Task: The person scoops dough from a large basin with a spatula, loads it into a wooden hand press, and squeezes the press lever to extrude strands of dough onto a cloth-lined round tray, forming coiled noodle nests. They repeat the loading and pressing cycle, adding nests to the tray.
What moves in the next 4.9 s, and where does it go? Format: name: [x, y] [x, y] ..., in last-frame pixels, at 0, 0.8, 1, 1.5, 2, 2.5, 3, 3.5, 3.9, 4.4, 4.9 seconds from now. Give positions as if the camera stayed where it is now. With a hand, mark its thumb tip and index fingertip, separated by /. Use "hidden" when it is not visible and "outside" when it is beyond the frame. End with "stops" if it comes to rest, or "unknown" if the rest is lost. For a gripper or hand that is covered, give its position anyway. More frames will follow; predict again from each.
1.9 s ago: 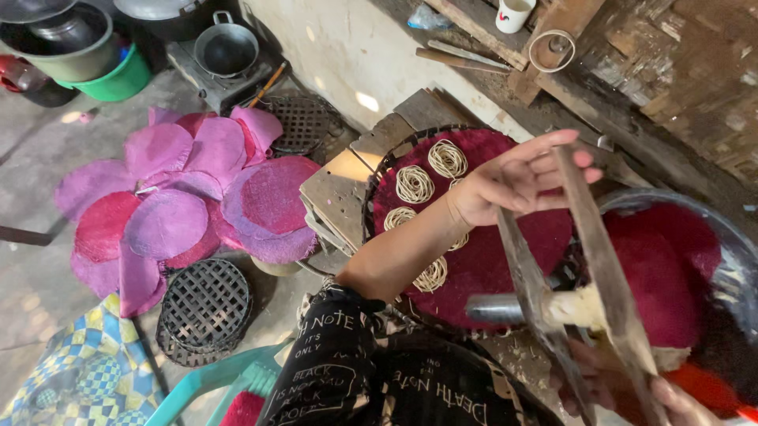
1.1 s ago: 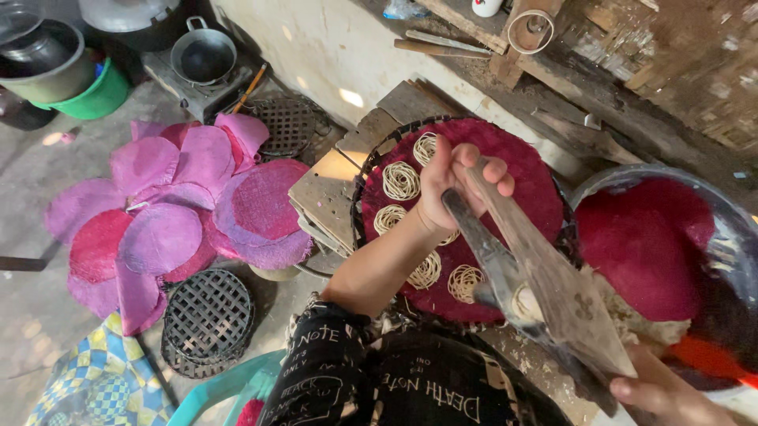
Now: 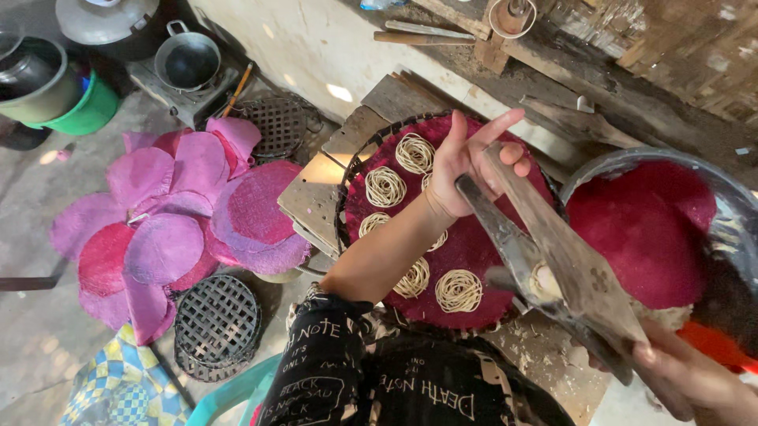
wooden press base with metal barrel: [533, 279] [497, 245] [510, 247] [500, 260] [546, 236] [538, 266] [534, 284] [540, 277] [523, 286] [527, 282] [491, 205]
wooden press handle with white plunger: [580, 275] [532, 233] [548, 239] [533, 257] [594, 237] [577, 260] [568, 277] [580, 278] [558, 295] [555, 279] [518, 221]
left hand: [451, 115]/[518, 112] [401, 89]/[454, 73] [409, 95]/[461, 81] [421, 121]/[469, 118] [469, 55]/[543, 41] [477, 106]/[529, 103] [472, 122]/[516, 123] [467, 113]/[517, 109] [460, 142]/[501, 142] [466, 129]/[510, 131] [525, 239]/[526, 205]
right hand: [627, 340]/[606, 320] [582, 298]/[570, 291] [587, 300]/[585, 296] [571, 316]/[568, 313] [637, 301]/[609, 301] [613, 307]/[592, 320] [606, 323]/[593, 339] [618, 331]/[613, 333] [590, 344]/[595, 358] [575, 325]/[579, 314] [565, 285]/[547, 270]

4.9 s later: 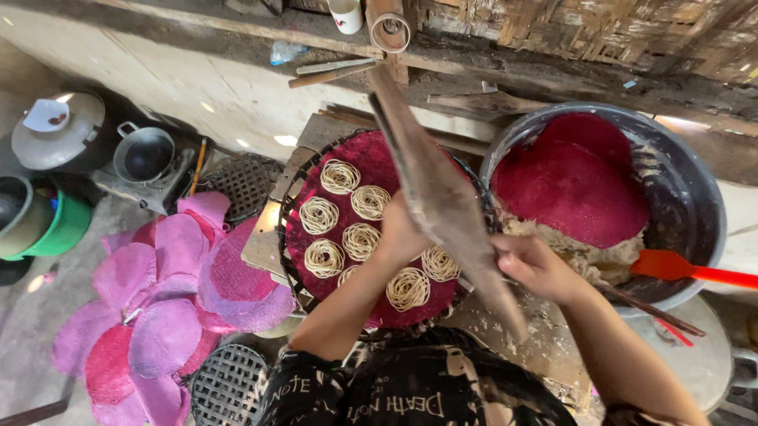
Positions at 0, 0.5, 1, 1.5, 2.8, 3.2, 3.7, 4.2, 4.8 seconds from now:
wooden press base with metal barrel: [415, 201] [288, 332] [305, 358] [324, 347] [498, 238] [449, 195] [430, 233] [438, 236] [436, 237]
wooden press handle with white plunger: [443, 207] [246, 324] [262, 321] [285, 318] [596, 232] [474, 186] [450, 218] [455, 219] [458, 221]
left hand: [454, 221]/[445, 191] [243, 340]/[253, 280] [295, 323]/[297, 284] [321, 316]/[323, 283] [465, 250]/[468, 238] [436, 200]/[425, 187] [304, 111]/[354, 85] [311, 141]/[351, 118] [296, 140]/[337, 127]
right hand: [500, 252]/[488, 243] [492, 229]/[485, 233] [483, 298]/[472, 302] [478, 287]/[475, 293] [546, 252]/[566, 206] [522, 237]/[450, 241] [516, 233]/[506, 282] [512, 234]/[524, 267] [530, 243]/[536, 255]

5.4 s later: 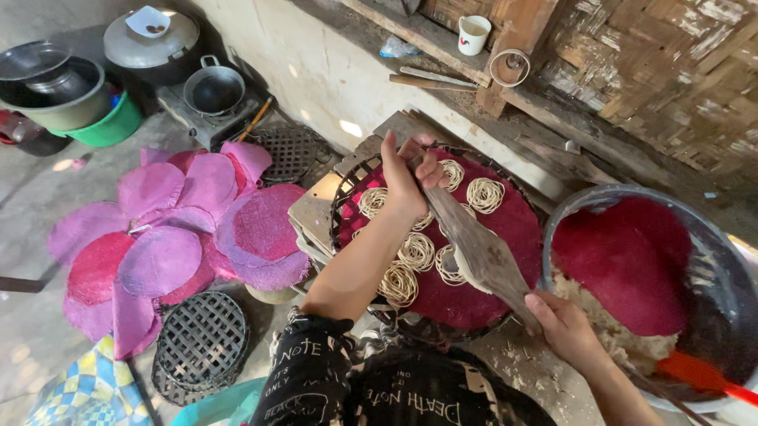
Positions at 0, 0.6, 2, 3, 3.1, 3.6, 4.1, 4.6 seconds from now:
wooden press base with metal barrel: [464, 265] [454, 249] [501, 229] [499, 248] [453, 223] [395, 204] [442, 233] [453, 255]
wooden press handle with white plunger: [488, 258] [482, 250] [522, 234] [703, 371] [729, 337] [562, 267] [539, 293] [530, 299]
wooden dough spatula: [663, 395] [663, 395] [663, 395] [663, 395] [663, 395] [658, 386] [653, 379] [652, 384]
left hand: [390, 131]/[429, 140] [439, 237]/[444, 226] [501, 252]/[496, 202] [489, 260]/[494, 247] [483, 258]/[499, 234] [450, 231]/[451, 191] [478, 268]/[489, 232] [480, 292]/[495, 252]
right hand: [531, 297]/[524, 314] [525, 296]/[514, 316] [556, 293]/[525, 310] [660, 335]/[679, 319] [670, 364]/[695, 341] [611, 330]/[632, 301] [652, 378]/[648, 368] [661, 397]/[661, 399]

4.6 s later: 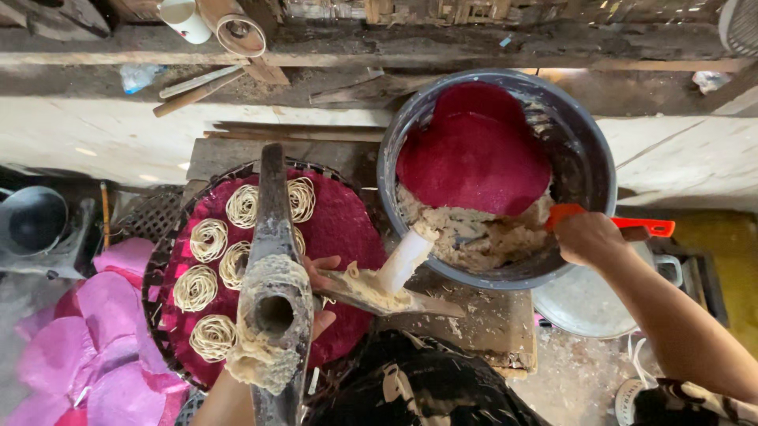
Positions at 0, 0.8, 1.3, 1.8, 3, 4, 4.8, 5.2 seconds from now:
wooden press base with metal barrel: [275, 312] [318, 280] [424, 252] [401, 220] [383, 222] [396, 223] [392, 199] [415, 215]
wooden press handle with white plunger: [379, 291] [382, 289] [458, 273] [439, 248] [428, 275] [429, 252] [440, 292] [433, 280]
wooden dough spatula: [557, 240] [552, 232] [535, 201] [533, 212] [531, 200] [523, 217] [471, 229] [472, 208]
left hand: [332, 318]/[314, 277] [336, 287]/[340, 243] [427, 271]/[423, 230] [411, 236]/[404, 209] [397, 228]/[395, 203] [402, 234]/[393, 204] [402, 198]/[388, 171] [417, 216]/[408, 192]
right hand: [572, 242]/[573, 242] [579, 244]/[574, 239] [571, 239]/[549, 194] [566, 279]/[544, 238] [539, 239]/[560, 221] [556, 264]/[534, 234] [483, 258]/[497, 245] [476, 238]/[489, 224]

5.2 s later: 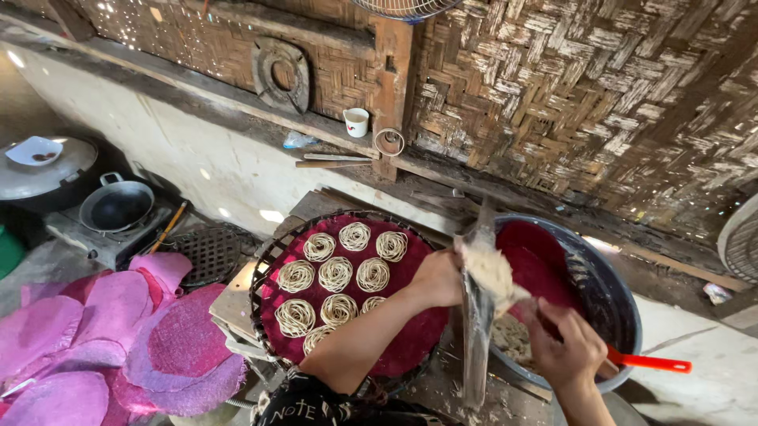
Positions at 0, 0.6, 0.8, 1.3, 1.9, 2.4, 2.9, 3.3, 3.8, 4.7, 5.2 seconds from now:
wooden press base with metal barrel: [477, 290] [459, 281] [450, 269] [445, 280] [399, 219] [344, 211] [403, 315] [440, 321] [272, 274] [365, 309] [400, 302]
wooden press handle with white plunger: [478, 350] [471, 335] [465, 334] [464, 338] [424, 327] [416, 311] [470, 269] [463, 245] [382, 246] [478, 281] [446, 306]
wooden dough spatula: [523, 302] [522, 314] [515, 351] [535, 313] [500, 295] [517, 369] [491, 327] [477, 340] [570, 363] hidden hidden
left hand: [480, 290]/[475, 272] [464, 279]/[459, 262] [454, 273]/[448, 257] [465, 284]/[478, 272] [393, 239]/[406, 239] [351, 243]/[360, 232] [412, 290]/[413, 272] [420, 338]/[435, 284] [313, 284]/[309, 249] [371, 317]/[378, 280] [390, 316]/[386, 296]
right hand: [530, 315]/[543, 306] [529, 331]/[538, 320] [531, 361]/[535, 346] [543, 324]/[549, 314] [512, 308]/[518, 293] [532, 380]/[531, 360] [503, 351]/[501, 347] [487, 360]/[485, 357] [574, 354]/[587, 348] [464, 334]/[501, 248] [426, 357]/[450, 300]

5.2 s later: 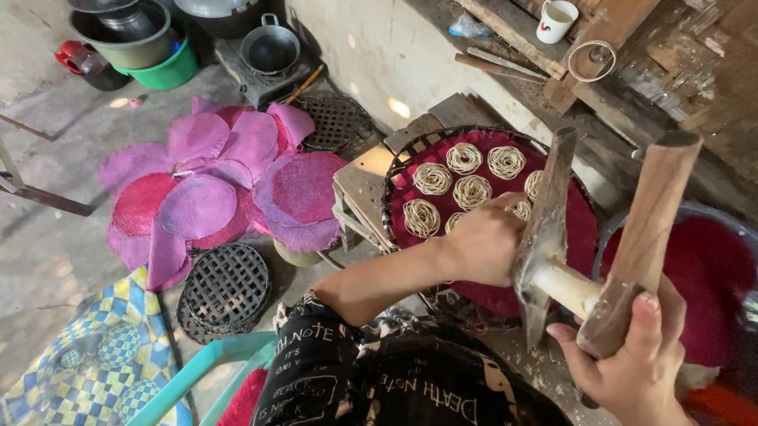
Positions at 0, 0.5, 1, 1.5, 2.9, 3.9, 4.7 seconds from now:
wooden press base with metal barrel: [539, 254] [556, 271] [561, 308] [551, 306] [576, 300] [570, 270] [590, 271]
wooden press handle with white plunger: [622, 290] [663, 291] [639, 310] [599, 307] [623, 309] [613, 280] [624, 273]
left hand: [520, 262]/[526, 241] [544, 196]/[625, 112] [552, 190]/[593, 148] [500, 147]/[522, 167] [540, 133]/[588, 145] [521, 117]/[563, 125] [548, 112]/[600, 118]
right hand: [553, 323]/[651, 291] [652, 390]/[583, 314] [678, 384]/[605, 358] [635, 370]/[610, 342] [645, 386]/[631, 375] [634, 356]/[640, 359] [663, 350]/[639, 349]

